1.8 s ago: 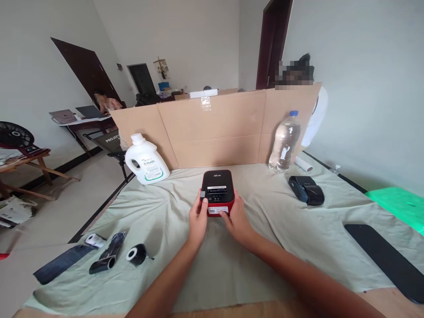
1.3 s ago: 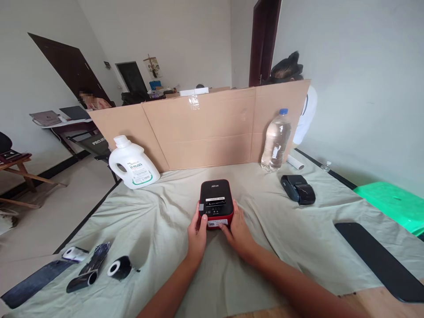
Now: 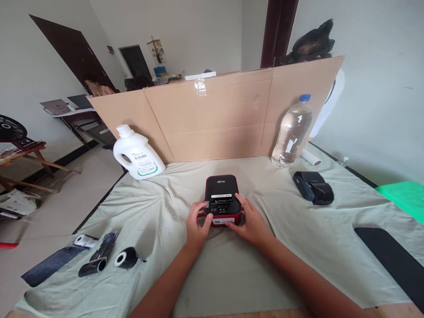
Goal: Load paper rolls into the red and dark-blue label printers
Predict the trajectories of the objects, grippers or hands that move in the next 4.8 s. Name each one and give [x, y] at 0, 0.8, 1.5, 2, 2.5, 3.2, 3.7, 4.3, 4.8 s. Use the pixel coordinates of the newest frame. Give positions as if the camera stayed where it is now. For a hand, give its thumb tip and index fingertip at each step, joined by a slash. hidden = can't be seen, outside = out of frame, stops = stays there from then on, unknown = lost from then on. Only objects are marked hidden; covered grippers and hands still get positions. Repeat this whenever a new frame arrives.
red label printer with black lid: [223, 199] [222, 201] [224, 201] [220, 203] [219, 196] [215, 201] [214, 202] [216, 199] [220, 201]
thick black paper roll with white end: [127, 258] [127, 258] [127, 258] [127, 258] [127, 258] [127, 258] [127, 258] [130, 254] [184, 208]
small white roll with black paper tail: hidden hidden [227, 191] [223, 188] [131, 198] [129, 217] [121, 221] stops
right hand: [229, 222]/[235, 194] [228, 219]/[231, 190] [226, 192]/[221, 192] [218, 194]/[218, 188] [123, 207]/[126, 203] [124, 224]/[126, 215] [109, 230]/[111, 211] [125, 262]/[125, 258] [186, 200]/[196, 211]

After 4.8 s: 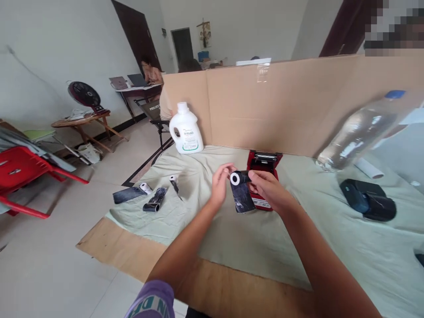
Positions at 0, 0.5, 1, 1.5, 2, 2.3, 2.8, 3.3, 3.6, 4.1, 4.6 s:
red label printer with black lid: [263, 184] [263, 184] [263, 184] [263, 184] [266, 182] [266, 185] [265, 183] [264, 184] [265, 185] [204, 157] [189, 158]
thick black paper roll with white end: [239, 179] [249, 179] [266, 173] [260, 181] [264, 184] [264, 184] hidden hidden hidden hidden hidden
right hand: [246, 172]/[249, 185] [257, 169]/[255, 179] [265, 173]/[261, 167] [263, 179]/[258, 172] [279, 159]/[277, 155] [280, 169]/[280, 172] [278, 181]/[275, 170] [276, 183]/[274, 171] [276, 198]/[274, 182] [209, 169]/[216, 152] [189, 168]/[200, 153]

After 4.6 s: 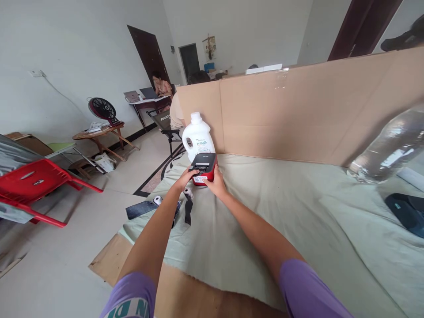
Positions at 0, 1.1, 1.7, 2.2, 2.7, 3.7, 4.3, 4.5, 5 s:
dark-blue label printer: [407, 212] [407, 212] [421, 214] [346, 197] [282, 196] [281, 202] stops
small white roll with black paper tail: [187, 193] [182, 207] [175, 218] stops
left hand: [200, 170]/[200, 166] [186, 208]/[184, 204] [179, 220]/[177, 215] [255, 207]/[256, 200] [266, 197]/[273, 189] [265, 200]/[270, 195] [261, 202]/[271, 197] [262, 202]/[271, 197] [265, 199]/[269, 194]

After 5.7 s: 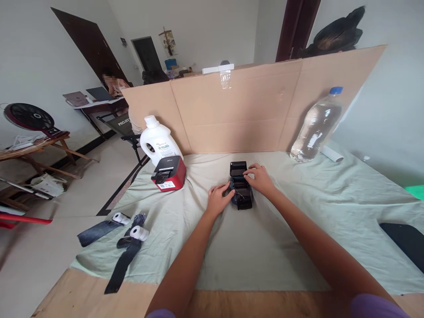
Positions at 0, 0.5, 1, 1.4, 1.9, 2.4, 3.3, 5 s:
black paper roll with white end: [241, 183] [241, 170] [229, 181] [232, 180] [229, 183] [161, 209] hidden [148, 213]
thin black roll with scuffed paper: [127, 240] [127, 240] [127, 240] [127, 240] [127, 240] [127, 240] [127, 240] [196, 196]
left hand: [233, 190]/[231, 182] [232, 190]/[232, 183] [232, 184]/[233, 173] [229, 180]/[233, 171] [235, 192]/[233, 181] [220, 214]/[217, 205] [219, 213]/[220, 203] [215, 203]/[215, 204]
right hand: [245, 176]/[242, 173] [243, 175]/[243, 173] [231, 174]/[233, 182] [234, 180]/[228, 175] [232, 187]/[224, 185] [161, 210]/[158, 209] [137, 231]/[135, 232] [196, 194]/[188, 188]

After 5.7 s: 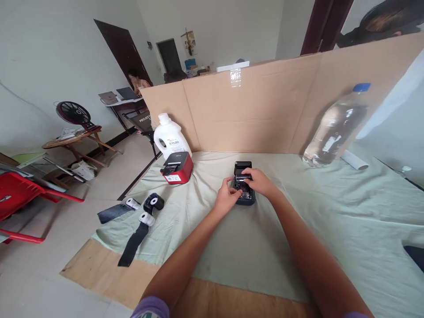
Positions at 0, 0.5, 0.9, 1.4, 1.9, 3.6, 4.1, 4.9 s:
red label printer with black lid: [177, 168] [177, 168] [177, 168] [177, 168] [177, 168] [177, 168] [178, 168] [231, 172]
dark-blue label printer: [244, 187] [244, 188] [244, 189] [244, 189] [244, 190] [352, 186] [339, 186] [339, 186]
left hand: [244, 191]/[234, 180] [242, 192]/[235, 182] [243, 194]/[233, 182] [242, 194]/[239, 184] [243, 196]/[240, 187] [333, 201]/[340, 182] [168, 159]/[158, 155] [210, 176]/[211, 167]

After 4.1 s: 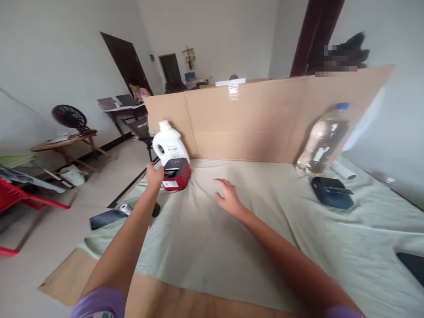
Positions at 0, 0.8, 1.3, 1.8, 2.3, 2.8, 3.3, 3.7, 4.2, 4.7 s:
red label printer with black lid: [176, 174] [228, 178] [244, 196] [244, 198] stops
thick black paper roll with white end: hidden hidden hidden hidden hidden hidden [245, 199] [246, 194] [232, 195] [227, 196]
left hand: [167, 164]/[157, 160] [208, 181]/[210, 173] [230, 204]/[229, 191] [231, 206]/[229, 195] [230, 200]/[228, 202] [237, 214]/[239, 208] [232, 212]/[237, 212] [233, 213]/[238, 213] [225, 193]/[231, 187] [224, 199]/[229, 188]
right hand: [219, 192]/[213, 179] [221, 192]/[236, 172] [242, 214]/[261, 191] [243, 217]/[261, 193] [247, 216]/[258, 193] [247, 215]/[260, 188] [249, 189]/[243, 188] [249, 196]/[244, 193] [241, 197]/[233, 184] [233, 192]/[231, 184]

